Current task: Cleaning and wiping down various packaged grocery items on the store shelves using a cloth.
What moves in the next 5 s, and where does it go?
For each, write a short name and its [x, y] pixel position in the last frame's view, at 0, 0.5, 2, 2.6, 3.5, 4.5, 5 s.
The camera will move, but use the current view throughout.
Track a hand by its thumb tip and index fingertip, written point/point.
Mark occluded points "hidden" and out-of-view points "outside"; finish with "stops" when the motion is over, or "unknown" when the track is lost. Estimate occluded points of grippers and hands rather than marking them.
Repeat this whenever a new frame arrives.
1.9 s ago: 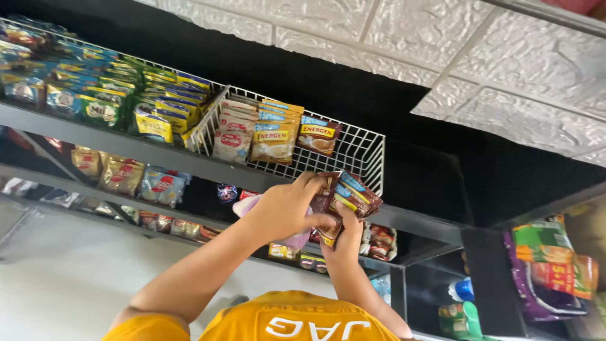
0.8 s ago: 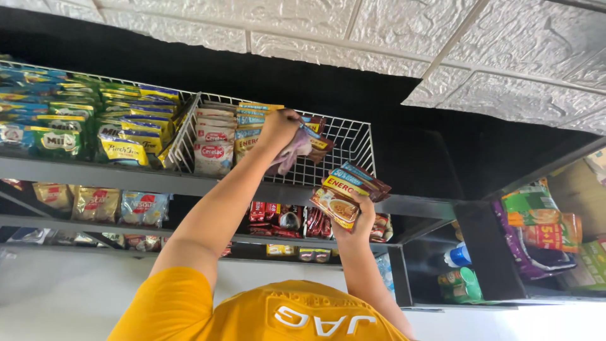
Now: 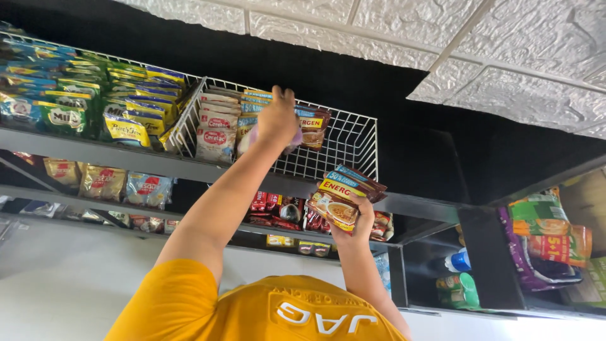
purple and white striped cloth: [258, 140] [261, 154] outside outside outside outside outside
stack of brown Energen sachets: [344, 199] [331, 200] outside outside outside outside outside
left hand: [292, 117]/[288, 98] [242, 111]/[257, 119] outside outside outside outside outside
right hand: [349, 185]/[351, 178] [338, 203]/[326, 178] outside outside outside outside outside

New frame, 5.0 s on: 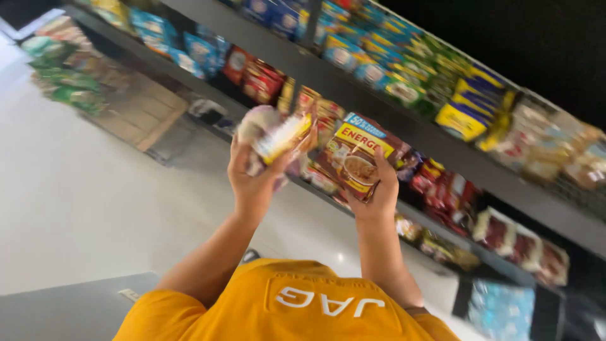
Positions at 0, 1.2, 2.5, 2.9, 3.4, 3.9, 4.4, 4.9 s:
purple and white striped cloth: [260, 131] outside outside [567, 172] [531, 150] outside outside outside
stack of brown Energen sachets: [358, 157] [593, 319] outside outside outside outside outside outside
brown Energen sachet: [287, 138] hidden outside [593, 169] [589, 167] outside stops
left hand: [290, 154]/[266, 134] outside outside [591, 155]/[580, 153] [579, 154]/[571, 147] outside outside outside
right hand: [382, 151]/[369, 148] [605, 313]/[604, 304] outside outside outside outside outside outside

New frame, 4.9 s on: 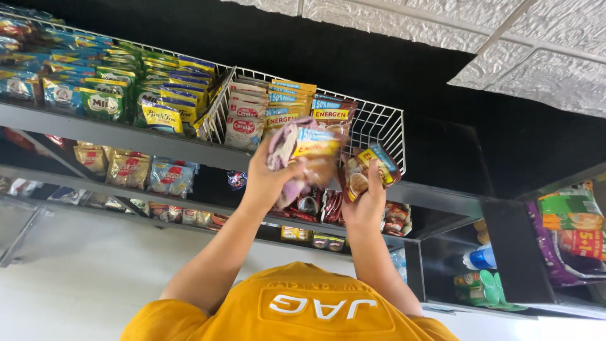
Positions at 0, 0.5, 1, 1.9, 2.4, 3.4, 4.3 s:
purple and white striped cloth: [286, 152] [326, 169] [350, 198] [299, 183] [306, 155] [300, 112] [325, 143]
stack of brown Energen sachets: [368, 172] [347, 190] [348, 192] [351, 196] [359, 183] [369, 178] [320, 191]
brown Energen sachet: [315, 154] hidden hidden [339, 195] [335, 147] [342, 127] [332, 130]
left hand: [305, 164]/[290, 140] [315, 177]/[323, 153] [377, 230]/[387, 193] [320, 162]/[343, 137] [330, 125]/[337, 115] [345, 107]/[352, 106] [336, 157]/[317, 122]
right hand: [380, 161]/[367, 153] [327, 187]/[339, 170] [349, 191]/[347, 184] [353, 187]/[347, 182] [366, 169]/[353, 165] [406, 163]/[370, 146] [343, 172]/[318, 173]

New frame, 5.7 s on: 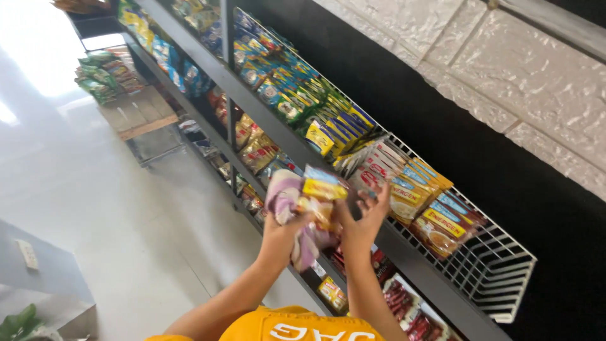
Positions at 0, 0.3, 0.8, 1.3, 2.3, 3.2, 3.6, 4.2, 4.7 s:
purple and white striped cloth: [289, 208] [345, 229] [424, 271] [416, 239] [385, 303] [372, 283] [369, 289] [350, 285] [272, 255]
stack of brown Energen sachets: [320, 199] [367, 198] [410, 232] [457, 270] [461, 238] [435, 230] [423, 234] stops
left hand: [319, 219]/[302, 197] [348, 272]/[353, 241] [431, 302]/[454, 266] [429, 226]/[451, 216] [396, 262]/[411, 291] [389, 259]/[395, 269] [389, 267]/[392, 274] [362, 257]/[368, 265] [267, 248]/[274, 220]
right hand: [337, 198]/[389, 182] [385, 226]/[378, 213] [431, 274]/[428, 256] [503, 311]/[479, 277] [479, 251]/[487, 248] [452, 229]/[455, 225] [435, 229]/[439, 225] [438, 224]/[444, 219] [293, 250]/[283, 228]

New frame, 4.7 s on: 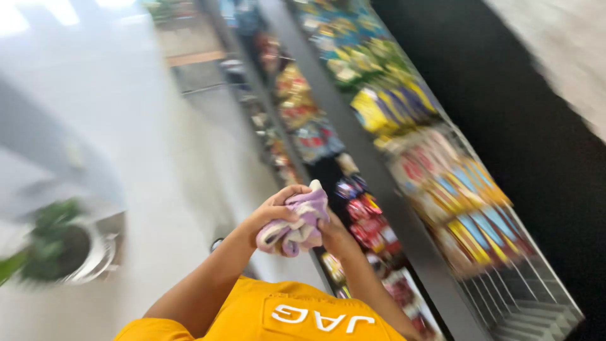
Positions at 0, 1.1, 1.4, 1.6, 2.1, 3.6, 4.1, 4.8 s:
purple and white striped cloth: [295, 222] [147, 57] [118, 0] outside outside outside outside outside
left hand: [294, 215]/[307, 189] [112, 47]/[120, 41] outside outside outside outside outside outside
right hand: [317, 222]/[312, 198] [187, 34]/[167, 40] outside outside outside outside outside outside

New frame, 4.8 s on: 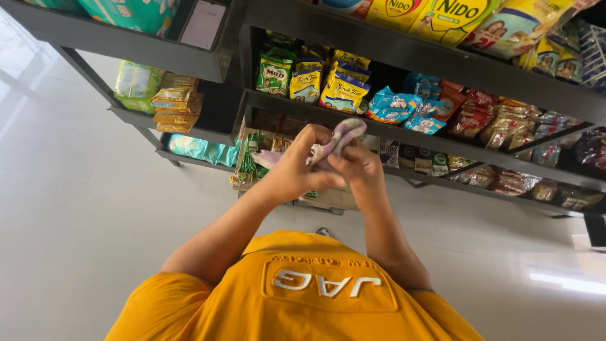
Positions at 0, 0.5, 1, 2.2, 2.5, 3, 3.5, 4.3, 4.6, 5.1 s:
purple and white striped cloth: [331, 145] [327, 178] [295, 191] [288, 187] [285, 185] [296, 179] [292, 168] [303, 194] [338, 194] [439, 206]
bunch of green Milo sachets: [268, 170] [268, 170] [268, 170] [268, 170] [269, 163] [311, 138] [323, 135] [352, 197] [383, 206] [459, 236]
left hand: [347, 186]/[329, 145] [321, 148]/[313, 118] [291, 187]/[292, 170] [287, 195]/[282, 184] [284, 193]/[279, 184] [286, 145]/[295, 150] [306, 125]/[310, 117] [343, 181]/[350, 171] [377, 184]/[408, 143] [501, 199]/[500, 185]
right hand: [323, 155]/[334, 169] [345, 172]/[343, 178] [301, 214]/[309, 176] [280, 174]/[274, 164] [284, 172]/[280, 161] [320, 150]/[313, 128] [367, 155]/[350, 154] [367, 222]/[351, 207] [384, 241]/[374, 215] [473, 239]/[451, 222]

